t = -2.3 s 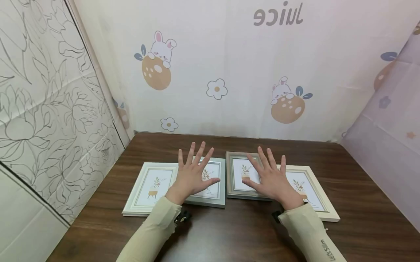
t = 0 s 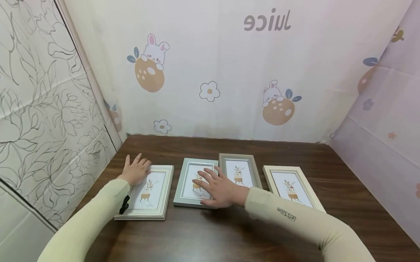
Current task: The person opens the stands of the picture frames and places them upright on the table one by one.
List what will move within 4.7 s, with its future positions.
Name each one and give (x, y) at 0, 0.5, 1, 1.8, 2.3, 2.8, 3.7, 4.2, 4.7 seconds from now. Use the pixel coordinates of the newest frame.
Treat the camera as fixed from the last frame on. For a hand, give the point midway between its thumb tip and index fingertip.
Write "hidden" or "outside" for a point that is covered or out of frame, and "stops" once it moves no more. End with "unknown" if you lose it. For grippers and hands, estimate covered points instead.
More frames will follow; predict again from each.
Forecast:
white picture frame: (146, 191) (145, 186) (143, 182) (140, 171) (158, 155) (187, 153) (204, 163) (206, 164) (210, 153)
left hand: (156, 168) (152, 162) (142, 155) (139, 145) (157, 129) (187, 130) (210, 137) stops
right hand: (202, 191) (206, 182) (214, 170) (225, 159) (243, 142) (259, 138) (264, 143) (262, 147) (263, 147)

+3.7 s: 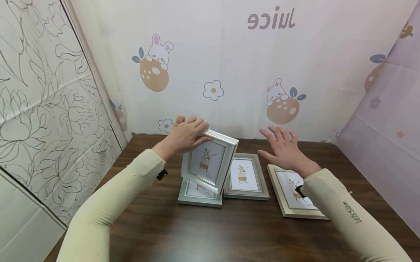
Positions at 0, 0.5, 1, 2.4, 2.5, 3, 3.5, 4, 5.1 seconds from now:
white picture frame: (207, 160) (208, 161) (212, 151) (227, 149) (227, 150) (229, 152) stops
left hand: (214, 136) (218, 138) (216, 138) (212, 145) (212, 145) (215, 150) stops
right hand: (267, 141) (265, 146) (267, 146) (271, 143) (269, 143) (253, 141) (244, 142) (247, 139) (249, 135)

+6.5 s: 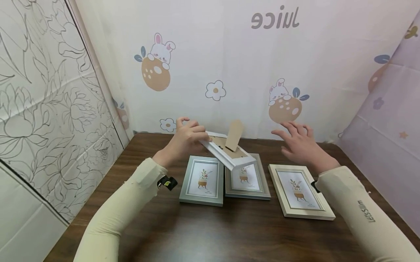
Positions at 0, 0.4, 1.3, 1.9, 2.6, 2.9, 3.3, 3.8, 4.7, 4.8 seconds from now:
white picture frame: (224, 149) (218, 142) (214, 146) (215, 157) (217, 156) (216, 144) (210, 133) (205, 132) stops
left hand: (215, 145) (215, 138) (216, 130) (217, 130) (220, 127) (219, 118) (214, 107) (209, 109) (208, 114) (208, 115)
right hand: (285, 140) (284, 141) (270, 157) (260, 166) (248, 164) (244, 154) (236, 140) (229, 138) stops

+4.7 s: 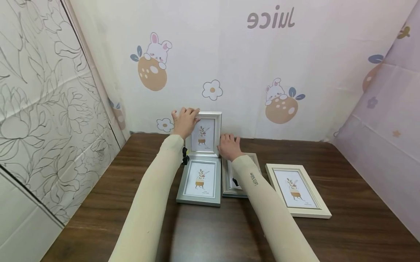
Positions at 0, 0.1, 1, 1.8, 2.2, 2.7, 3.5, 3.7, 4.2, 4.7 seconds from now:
light blue picture frame: (200, 180) (200, 180) (200, 180) (200, 180) (200, 180) (202, 176) (204, 170) (203, 169) (201, 171) (209, 161)
left hand: (206, 114) (206, 114) (206, 126) (213, 160) (212, 161) (212, 155) (209, 144) (208, 145) (208, 145) (210, 137)
right hand: (226, 141) (226, 141) (235, 140) (243, 153) (243, 157) (245, 155) (255, 150) (257, 150) (258, 153) (261, 150)

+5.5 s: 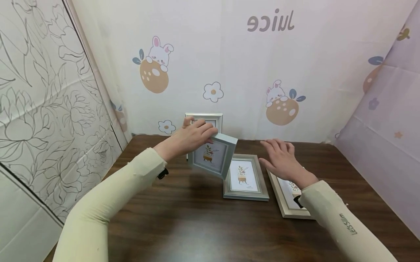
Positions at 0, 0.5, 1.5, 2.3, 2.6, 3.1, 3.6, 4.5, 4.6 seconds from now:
light blue picture frame: (210, 154) (216, 154) (228, 162) (232, 164) stops
left hand: (220, 138) (217, 140) (214, 153) (218, 158) (219, 160) stops
right hand: (268, 150) (273, 150) (273, 153) (255, 156) (250, 156) (248, 156) (252, 152) stops

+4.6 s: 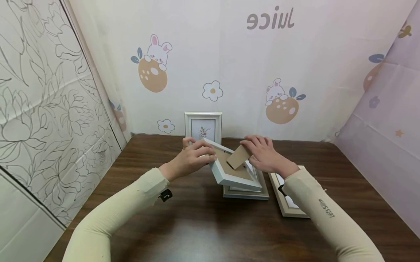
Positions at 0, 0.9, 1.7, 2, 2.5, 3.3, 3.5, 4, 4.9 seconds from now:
light blue picture frame: (233, 164) (228, 164) (223, 163) (219, 159) (215, 156) (209, 159) (210, 159) (210, 159) (202, 159)
left hand: (220, 162) (217, 160) (214, 158) (214, 151) (218, 143) (219, 138) (219, 138) (221, 138) (212, 136)
right hand: (253, 149) (262, 147) (277, 153) (276, 156) (270, 160) (262, 164) (259, 164) (242, 164) (230, 163)

